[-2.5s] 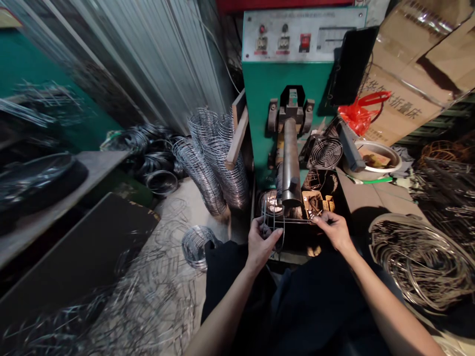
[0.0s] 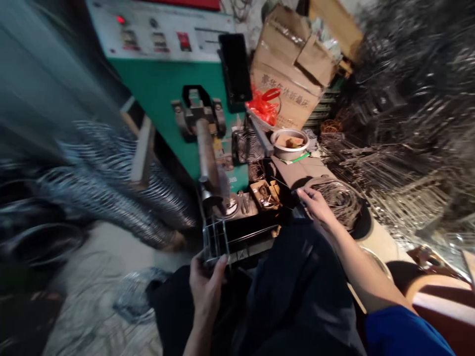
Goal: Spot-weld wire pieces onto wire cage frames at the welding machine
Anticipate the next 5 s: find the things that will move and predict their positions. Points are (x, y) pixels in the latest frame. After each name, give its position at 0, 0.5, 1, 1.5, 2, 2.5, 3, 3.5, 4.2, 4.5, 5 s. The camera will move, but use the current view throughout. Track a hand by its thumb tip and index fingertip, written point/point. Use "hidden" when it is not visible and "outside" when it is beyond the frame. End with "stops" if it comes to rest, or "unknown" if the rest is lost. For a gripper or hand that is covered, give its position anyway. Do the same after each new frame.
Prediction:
wire cage frame: (216, 242) (213, 246) (213, 239) (214, 233) (215, 231) (215, 229) (209, 281) (223, 287) (219, 236) (218, 233) (219, 230)
bent wire piece: (286, 184) (234, 223) (233, 220) (234, 216) (235, 214) (232, 211) (242, 241) (247, 255) (239, 217) (237, 214) (237, 212)
left hand: (225, 256)/(212, 250) (221, 260)/(208, 255) (222, 251)/(208, 246) (223, 244)/(208, 238) (223, 242)/(209, 235) (223, 239)/(210, 233) (192, 302)/(184, 261) (220, 288)/(213, 273) (229, 244)/(204, 228) (227, 240)/(204, 226) (226, 236)/(205, 222)
right hand: (300, 191)/(302, 199) (247, 220)/(262, 225) (244, 215)/(261, 218) (243, 209)/(259, 214) (244, 207)/(259, 212) (244, 205)/(261, 210) (266, 237)/(266, 232) (260, 244)/(266, 244) (247, 206)/(264, 207) (245, 206)/(262, 206) (244, 202)/(261, 202)

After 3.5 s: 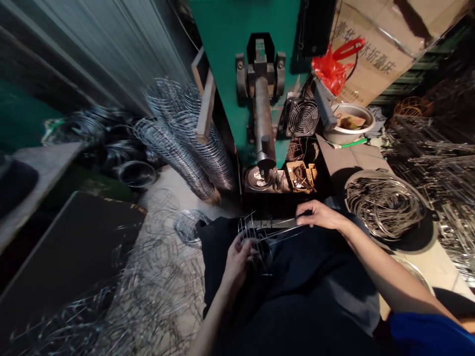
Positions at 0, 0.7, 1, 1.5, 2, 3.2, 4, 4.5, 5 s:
wire cage frame: (256, 242) (259, 200) (258, 197) (260, 195) (261, 197) (260, 190) (277, 274) (282, 263) (283, 262)
bent wire piece: (281, 224) (280, 188) (279, 185) (280, 183) (282, 188) (278, 180) (279, 213) (279, 197) (271, 188)
left hand: (255, 243)/(247, 229) (269, 209)/(246, 190) (268, 206)/(247, 188) (268, 202)/(248, 185) (268, 208)/(250, 191) (265, 196)/(249, 182) (268, 217)/(273, 211) (263, 202)/(266, 203) (255, 196)/(256, 203)
right hand: (297, 219)/(301, 221) (291, 180)/(307, 185) (289, 179)/(305, 184) (289, 175)/(305, 180) (298, 183)/(302, 189) (287, 175)/(297, 181) (287, 219)/(284, 209) (292, 201)/(287, 200) (285, 192)/(279, 192)

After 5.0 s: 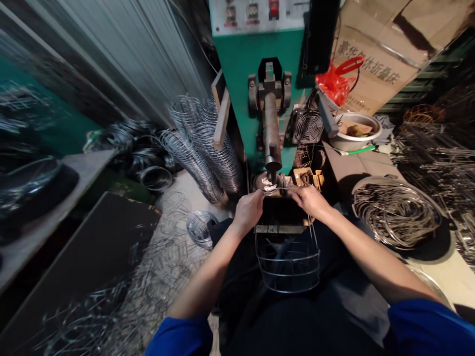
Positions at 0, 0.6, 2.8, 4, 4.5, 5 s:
wire cage frame: (288, 259) (288, 255) (276, 212) (255, 203) (249, 199) (247, 198)
bent wire piece: (278, 190) (275, 186) (304, 209) (273, 193) (265, 189) (264, 188)
left hand: (262, 196)/(263, 203) (257, 194)/(260, 199) (285, 235)/(269, 227) (267, 221)/(252, 217) (263, 216)/(247, 214) (261, 214)/(246, 212)

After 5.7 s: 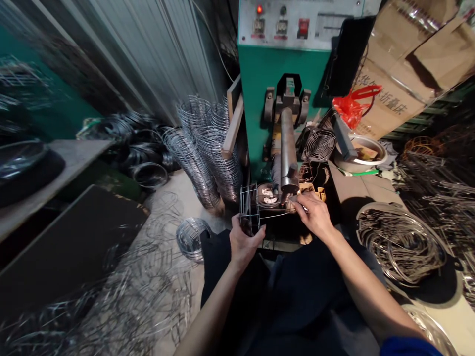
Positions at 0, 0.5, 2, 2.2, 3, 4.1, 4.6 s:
wire cage frame: (252, 209) (257, 261) (274, 245) (273, 242) (260, 234) (251, 214) (251, 207)
bent wire piece: (274, 208) (299, 220) (307, 232) (307, 233) (282, 224) (271, 206) (273, 206)
left hand: (263, 226)/(247, 219) (236, 263)/(237, 251) (281, 266)/(264, 253) (282, 266)/(264, 255) (271, 258)/(254, 246) (263, 236)/(248, 230) (261, 227)/(247, 220)
right hand: (294, 204)/(293, 208) (318, 248)/(311, 236) (412, 319)/(428, 346) unknown

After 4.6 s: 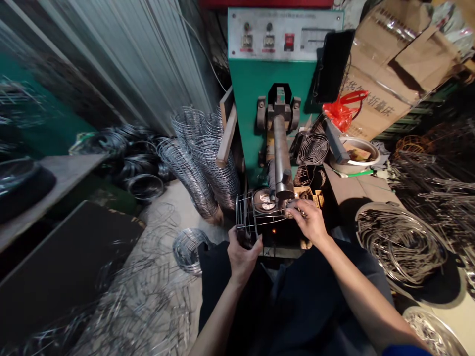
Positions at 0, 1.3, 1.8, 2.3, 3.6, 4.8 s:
bent wire piece: hidden hidden hidden hidden (328, 238) (296, 238)
right hand: (289, 209)/(288, 212) (357, 245)/(358, 247) (370, 253)/(376, 254) unknown

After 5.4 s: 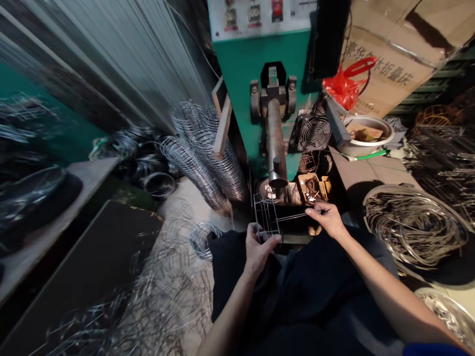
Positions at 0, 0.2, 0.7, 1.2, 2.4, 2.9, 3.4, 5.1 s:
wire cage frame: (266, 218) (266, 214) (267, 206) (267, 202) (272, 203) (268, 205) (269, 224) (266, 222)
bent wire piece: (292, 217) (291, 211) (291, 202) (291, 199) hidden (296, 204) (303, 220) (293, 219)
left hand: (279, 234)/(261, 233) (278, 228)/(261, 227) (279, 217)/(262, 217) (279, 211)/(262, 212) (290, 216)/(270, 207) (284, 219)/(267, 208) (284, 243)/(266, 226) (281, 239)/(263, 224)
right hand: (306, 209)/(324, 218) (305, 204)/(322, 211) (306, 196)/(323, 203) (306, 193)/(322, 200) (385, 221)/(390, 230) (408, 225)/(414, 232) unknown

